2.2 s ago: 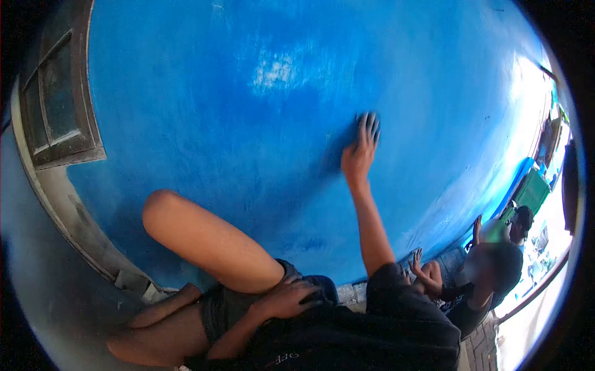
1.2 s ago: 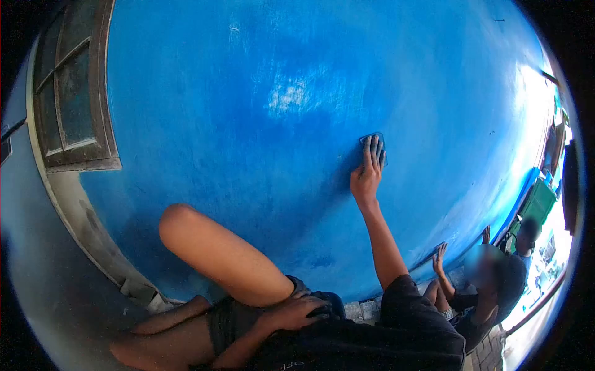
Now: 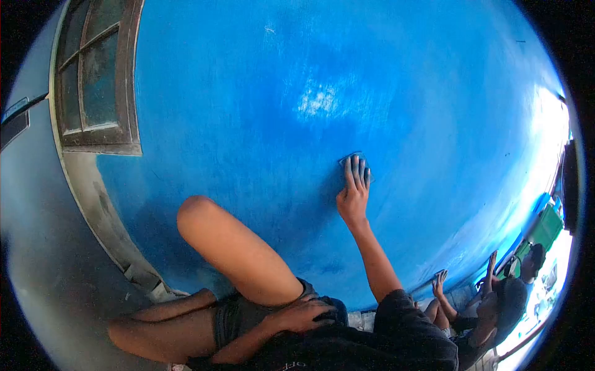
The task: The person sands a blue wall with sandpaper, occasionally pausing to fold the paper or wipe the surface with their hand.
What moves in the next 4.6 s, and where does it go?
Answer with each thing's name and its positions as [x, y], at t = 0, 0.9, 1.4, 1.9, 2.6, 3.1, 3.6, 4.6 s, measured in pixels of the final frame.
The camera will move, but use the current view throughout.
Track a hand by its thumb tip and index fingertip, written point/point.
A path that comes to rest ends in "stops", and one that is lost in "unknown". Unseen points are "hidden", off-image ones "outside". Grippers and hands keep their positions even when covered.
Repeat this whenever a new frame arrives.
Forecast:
folded dark sandpaper: [354, 168] [295, 172] [294, 206] [322, 18] [303, 12] [284, 27] [287, 28] [299, 25]
left hand: [325, 326]/[332, 308] [332, 323]/[335, 309] [333, 324]/[336, 310] [333, 322]/[338, 307] [334, 323]/[338, 309] [337, 323]/[345, 312] [338, 322]/[345, 313] [337, 324]/[343, 317]
right hand: [351, 188]/[350, 158] [309, 182]/[289, 169] [307, 220]/[283, 216] [322, 39]/[301, 12] [295, 30]/[288, 0] [270, 41]/[270, 17] [272, 37]/[273, 16] [310, 43]/[283, 23]

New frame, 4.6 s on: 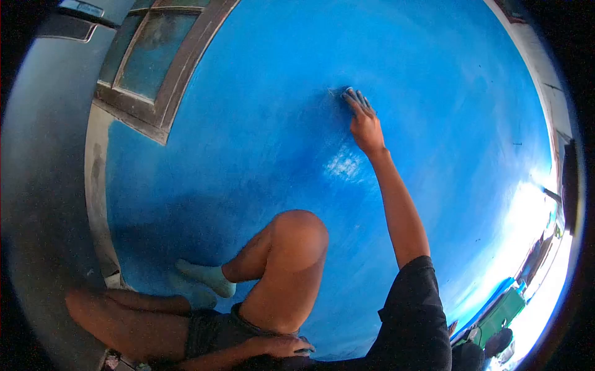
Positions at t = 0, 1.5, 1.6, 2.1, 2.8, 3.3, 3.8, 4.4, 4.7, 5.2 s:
folded dark sandpaper: [356, 100] [395, 116] [394, 118] [321, 199] [375, 101] [332, 158] [367, 141] [419, 166] [373, 190] [399, 141]
left hand: [307, 356]/[312, 351] [307, 354]/[309, 348] [308, 354]/[309, 348] [304, 356]/[309, 342] [301, 347]/[308, 334] [287, 354]/[306, 345] [296, 355]/[303, 344] [302, 353]/[306, 342] stops
right hand: [358, 117]/[346, 94] [385, 122]/[388, 103] [383, 124]/[386, 105] [326, 206]/[314, 194] [362, 110]/[368, 86] [329, 177]/[317, 152] [361, 151]/[367, 127] [402, 163]/[419, 153] [357, 200]/[369, 181] [379, 136]/[398, 126]

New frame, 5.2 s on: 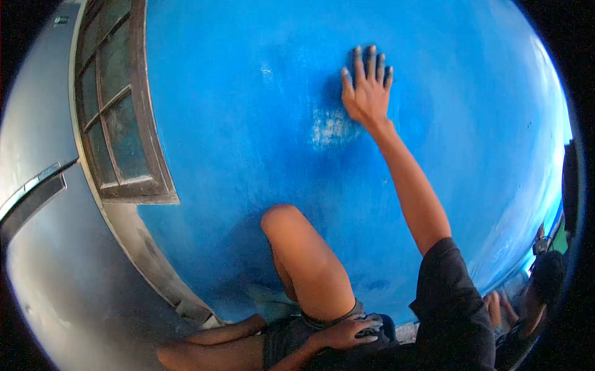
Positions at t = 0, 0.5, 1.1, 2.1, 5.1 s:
folded dark sandpaper: [366, 67] [342, 147] [410, 123] [414, 100] [323, 135]
right hand: [341, 77]/[353, 52] [342, 169]/[329, 145] [388, 111]/[416, 104] [389, 97]/[406, 78] [331, 145]/[312, 120]

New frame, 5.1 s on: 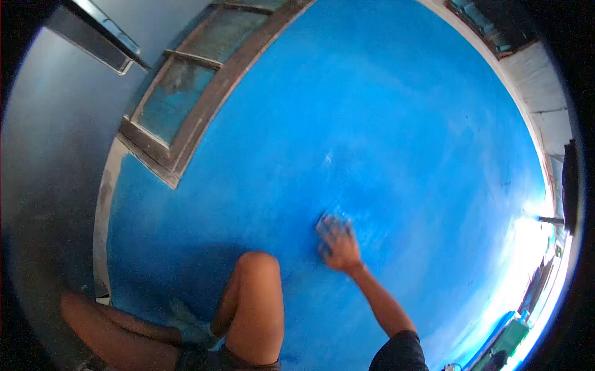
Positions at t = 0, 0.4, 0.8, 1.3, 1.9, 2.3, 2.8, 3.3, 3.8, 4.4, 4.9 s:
folded dark sandpaper: [333, 225] [401, 244] [378, 202] [341, 243] [333, 360] outside [343, 351] [311, 284] [388, 273] [309, 246] [392, 272]
right hand: [333, 235]/[334, 212] [392, 229]/[409, 228] [358, 195]/[378, 190] [329, 256]/[338, 238] [339, 351]/[345, 356] [311, 368]/[308, 367] [344, 342]/[347, 347] [299, 293]/[310, 275] [375, 261]/[392, 257] [301, 259]/[305, 238] [387, 256]/[402, 260]

